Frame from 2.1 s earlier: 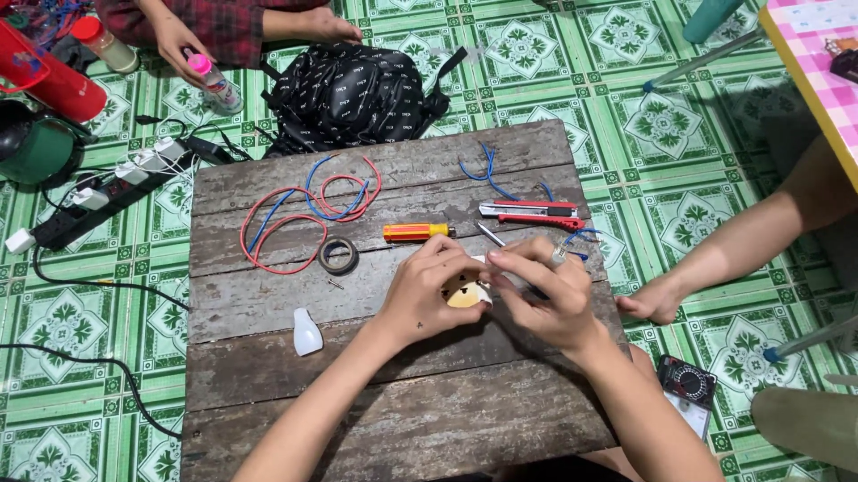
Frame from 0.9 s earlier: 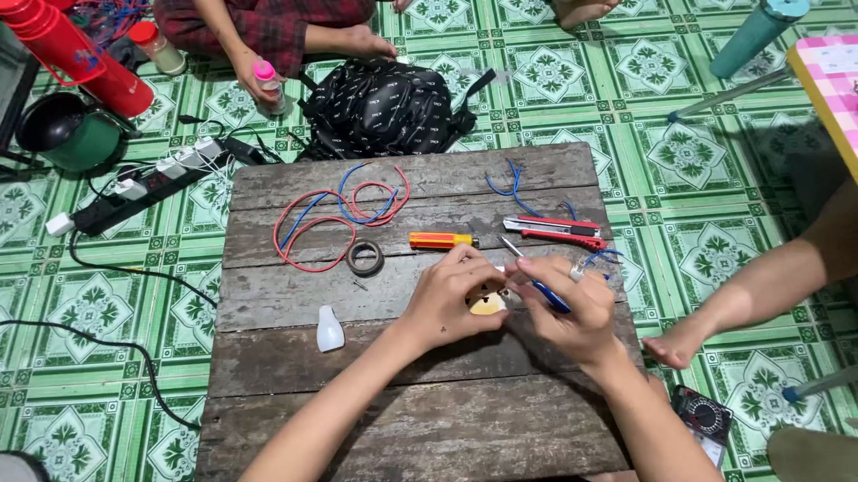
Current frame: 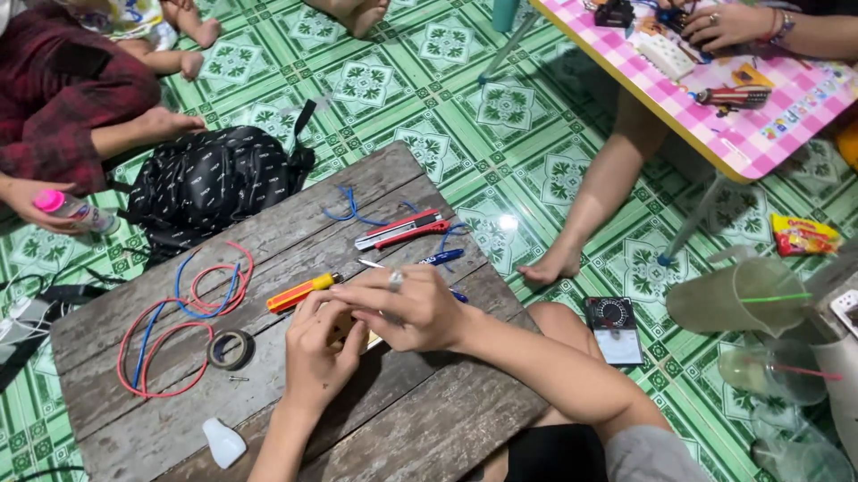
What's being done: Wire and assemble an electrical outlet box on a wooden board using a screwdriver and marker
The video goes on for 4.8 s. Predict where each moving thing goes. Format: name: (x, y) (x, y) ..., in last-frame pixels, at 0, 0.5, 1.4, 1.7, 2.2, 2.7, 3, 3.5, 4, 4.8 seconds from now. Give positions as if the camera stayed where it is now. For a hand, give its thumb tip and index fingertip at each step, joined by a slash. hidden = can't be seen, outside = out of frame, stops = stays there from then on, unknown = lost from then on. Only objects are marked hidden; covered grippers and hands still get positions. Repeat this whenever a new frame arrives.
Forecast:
clear tester screwdriver with red cap: (370, 309) (374, 304) (359, 307) stops
left hand: (361, 317)/(355, 311) (384, 332)/(358, 305) stops

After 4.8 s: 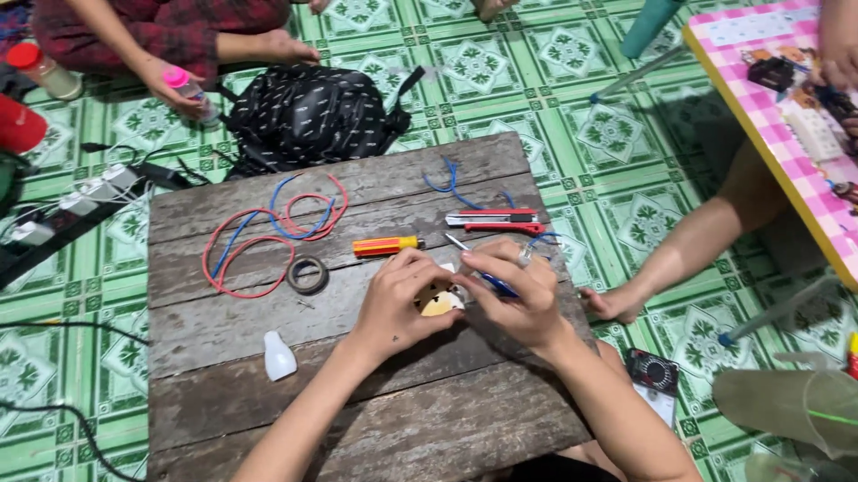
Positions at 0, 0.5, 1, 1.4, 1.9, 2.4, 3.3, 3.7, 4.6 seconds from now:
clear tester screwdriver with red cap: (476, 276) (480, 281) (474, 275) (465, 273) (457, 268) (426, 277) (459, 276) (457, 278) (454, 288)
small metal screw: (304, 303) (304, 303) (304, 303) (304, 303) (304, 303) (304, 303) (359, 313) (386, 318) (387, 314)
left hand: (460, 310)/(454, 283) (460, 311)/(449, 280) (459, 309)/(452, 282) (462, 308)/(449, 284) (455, 309)/(452, 249) (404, 331)/(379, 268) (340, 291)/(345, 291) (383, 318)/(368, 318) (383, 318)/(376, 311)
right hand: (458, 272)/(462, 260) (455, 275)/(452, 261) (457, 268)/(459, 261) (452, 273)/(455, 262) (448, 269)/(456, 257) (422, 277)/(445, 246) (471, 271)/(487, 233) (459, 277)/(495, 240) (445, 293)/(496, 261)

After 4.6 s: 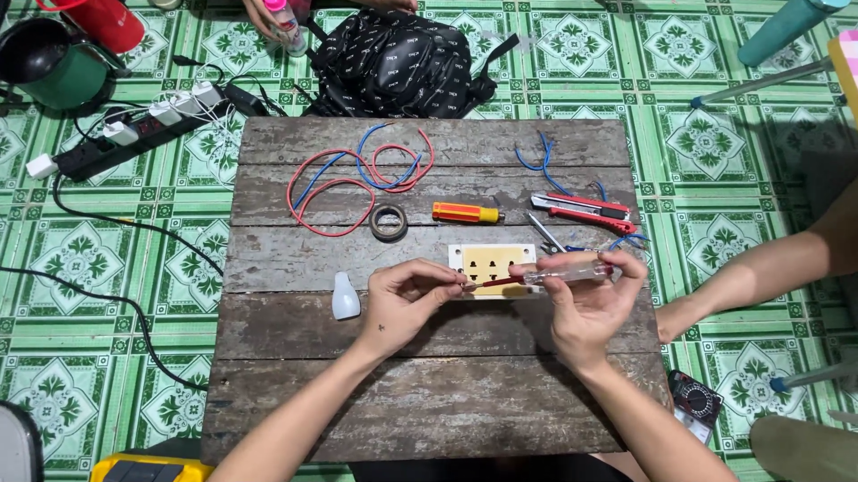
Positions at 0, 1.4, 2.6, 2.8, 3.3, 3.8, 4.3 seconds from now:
clear tester screwdriver with red cap: (547, 274) (546, 289) (492, 259) (499, 264) stops
small metal screw: (468, 285) (469, 288) (462, 258) (464, 260) hidden hidden hidden
left hand: (461, 288)/(455, 280) (463, 282)/(470, 286) (449, 263)/(447, 255) (444, 263)/(447, 258) (452, 280)/(458, 269) (466, 279)/(471, 277) (464, 273)/(458, 259)
right hand: (536, 277)/(600, 257) (536, 295)/(592, 277) (475, 273)/(482, 239) (475, 277)/(482, 241) (478, 274)/(487, 242) (476, 264)/(476, 248) (479, 266)/(478, 257)

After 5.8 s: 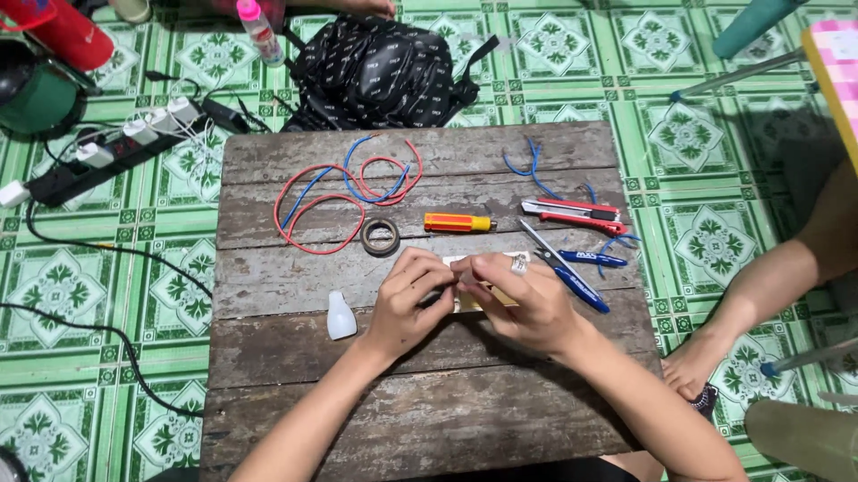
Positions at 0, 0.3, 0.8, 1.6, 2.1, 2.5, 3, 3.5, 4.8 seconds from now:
clear tester screwdriver with red cap: (472, 283) (473, 268) (475, 273) (472, 257) (479, 255) (475, 264) (472, 264) (458, 263) hidden
right hand: (464, 283)/(469, 258) (458, 278)/(471, 243) (474, 279)/(490, 227) (461, 279)/(461, 273) (457, 289)/(456, 265) (454, 287)/(459, 279) (451, 286)/(458, 279) (460, 277)/(454, 279) (751, 356)/(739, 353)

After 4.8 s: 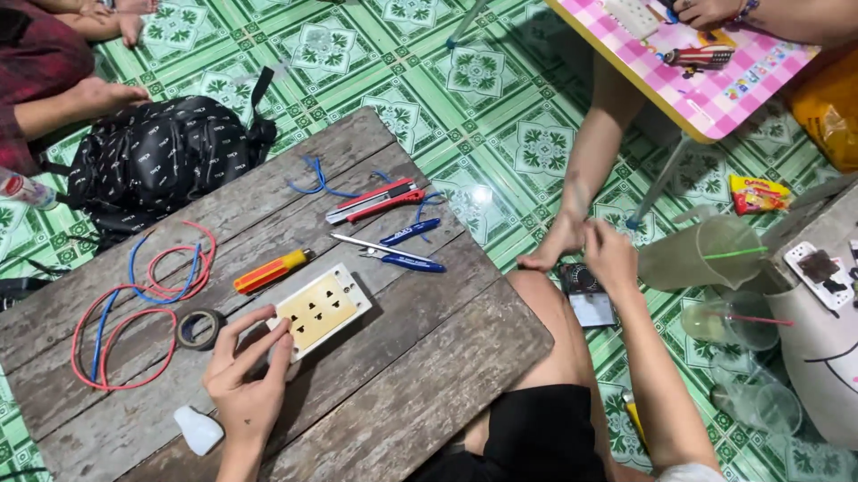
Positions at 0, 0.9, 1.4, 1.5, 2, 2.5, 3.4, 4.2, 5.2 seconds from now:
clear tester screwdriver with red cap: hidden (285, 288) (272, 305) (271, 310) (252, 319) (237, 317) (230, 337) (263, 329) (267, 321)
left hand: (283, 332)/(285, 322) (286, 341)/(274, 336) (277, 336)/(272, 335) (276, 338)/(272, 335) (285, 337)/(276, 337) (288, 338)/(282, 333) (287, 338)/(280, 338) (283, 336)/(278, 334) (282, 332)/(275, 326)
right hand: (589, 229)/(582, 231) (280, 324)/(271, 308) (272, 329)/(262, 321) (279, 328)/(269, 321) (261, 335)/(254, 331) (266, 332)/(253, 328) (263, 345)/(241, 336) (263, 339)/(267, 340) (259, 337)/(249, 335)

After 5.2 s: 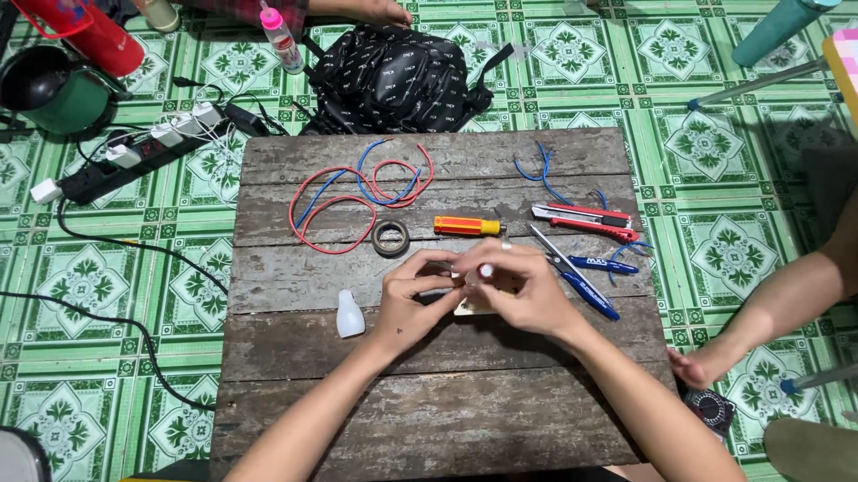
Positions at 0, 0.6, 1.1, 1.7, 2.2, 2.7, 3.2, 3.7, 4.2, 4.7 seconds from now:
right hand: (463, 283)/(458, 277) (458, 291)/(456, 280) (468, 281)/(476, 275) (460, 282)/(462, 281) (460, 279)/(470, 279) (463, 282)/(469, 276) (456, 288)/(458, 279) (466, 277)/(477, 280) (455, 287)/(463, 290) (459, 284)/(458, 279)

